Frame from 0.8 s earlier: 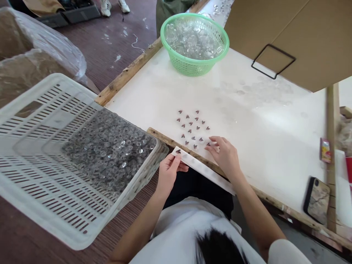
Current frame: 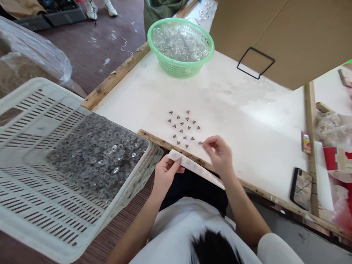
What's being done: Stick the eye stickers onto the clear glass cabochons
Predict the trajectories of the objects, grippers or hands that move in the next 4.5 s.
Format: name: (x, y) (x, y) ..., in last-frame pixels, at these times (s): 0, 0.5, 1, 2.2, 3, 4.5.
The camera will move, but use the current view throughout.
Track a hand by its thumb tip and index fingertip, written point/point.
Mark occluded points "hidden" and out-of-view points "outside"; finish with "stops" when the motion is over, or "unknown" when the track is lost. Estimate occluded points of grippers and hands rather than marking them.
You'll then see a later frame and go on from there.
white sticker backing strip: (197, 169) (196, 164) (195, 168) (161, 171) (121, 183) (54, 171)
dark eye sticker: (202, 143) (217, 139) (209, 138) hidden hidden hidden
left hand: (181, 161)/(180, 157) (179, 159)/(178, 156) (177, 160)/(177, 158) (159, 161)/(161, 160) (146, 163)/(152, 162) (140, 152)/(140, 139)
right hand: (205, 145)/(205, 146) (218, 138)/(220, 140) (213, 136)/(213, 131) (121, 131)/(110, 121) (124, 104)/(118, 95) (175, 151)/(164, 146)

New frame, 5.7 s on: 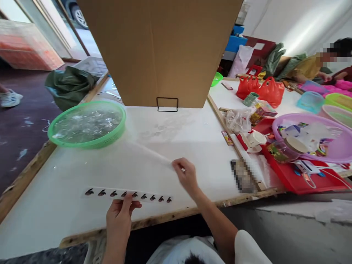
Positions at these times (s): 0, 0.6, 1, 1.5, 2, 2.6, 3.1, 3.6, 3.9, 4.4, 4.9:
white sticker backing strip: (153, 153) (242, 150) (242, 150) (239, 147) (239, 148) (236, 150) stops
stack of eye sticker strips: (128, 195) (144, 178) (143, 180) hidden hidden (147, 190) (128, 176) (128, 180) (123, 178) (91, 210) (41, 259)
left hand: (131, 194)/(129, 197) (147, 176)/(143, 182) (146, 178)/(142, 184) unknown
right hand: (176, 164)/(173, 167) (254, 162)/(253, 162) (253, 163)/(254, 163) (244, 159)/(248, 158) (248, 159)/(250, 159) (164, 197)/(162, 195) (140, 192)/(145, 197) (134, 191)/(137, 191) (131, 188)/(134, 187) (126, 194)/(131, 193) (120, 160)/(116, 151)

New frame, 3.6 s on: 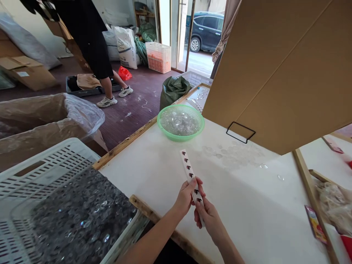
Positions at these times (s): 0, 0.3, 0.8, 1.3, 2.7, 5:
stack of eye sticker strips: (193, 185) (189, 179) (162, 187) (132, 198) (129, 195) hidden
left hand: (196, 177)/(201, 183) (191, 175)/(198, 180) (174, 189)/(177, 186) (152, 193)/(154, 189) (152, 190)/(152, 188) unknown
right hand: (196, 200)/(191, 198) (193, 195)/(189, 191) (186, 195)/(187, 196) (187, 159)/(188, 149) (183, 177)/(182, 165) (229, 142)/(233, 135)

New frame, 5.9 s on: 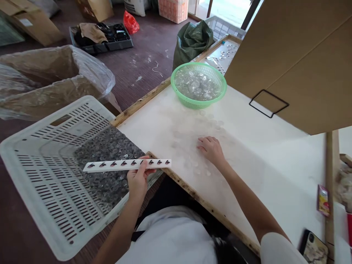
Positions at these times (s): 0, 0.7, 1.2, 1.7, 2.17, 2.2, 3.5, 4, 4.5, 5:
stack of eye sticker strips: (128, 165) (126, 169) (127, 167) (125, 166) (125, 166) (125, 166) (126, 167) (126, 166) (136, 162) (135, 162)
right hand: (200, 145)/(198, 140) (193, 144)/(192, 141) (185, 142)/(185, 137) (173, 148)/(171, 143) (175, 144)/(174, 140) (173, 145)/(172, 141) (173, 137)/(168, 132) (180, 136)/(177, 129) (218, 145)/(219, 139) (204, 131)/(202, 126)

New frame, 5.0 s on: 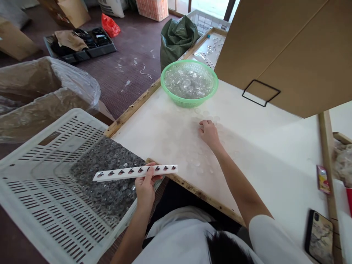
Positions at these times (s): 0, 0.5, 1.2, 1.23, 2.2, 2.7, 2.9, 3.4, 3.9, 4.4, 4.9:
stack of eye sticker strips: (135, 172) (137, 170) (135, 170) (135, 170) (134, 171) (134, 169) (133, 170) (155, 166) (174, 172) (180, 174) (182, 183)
left hand: (153, 167)/(154, 164) (155, 165)/(155, 162) (153, 165)/(154, 163) (153, 165)/(154, 163) (152, 165)/(153, 162) (152, 164)/(152, 162) (152, 165)/(152, 162) (173, 165)/(172, 162) (191, 174)/(191, 169) (200, 178)/(198, 173) (201, 186)/(200, 180)
right hand: (201, 129)/(199, 124) (221, 128)/(220, 125) (195, 121)/(193, 117) (194, 120)/(193, 117) (207, 115)/(209, 112) (201, 111)/(201, 108) (218, 114)/(221, 112) (242, 143)/(242, 140) (247, 162)/(243, 159) (226, 181)/(223, 175) (223, 193)/(217, 194)

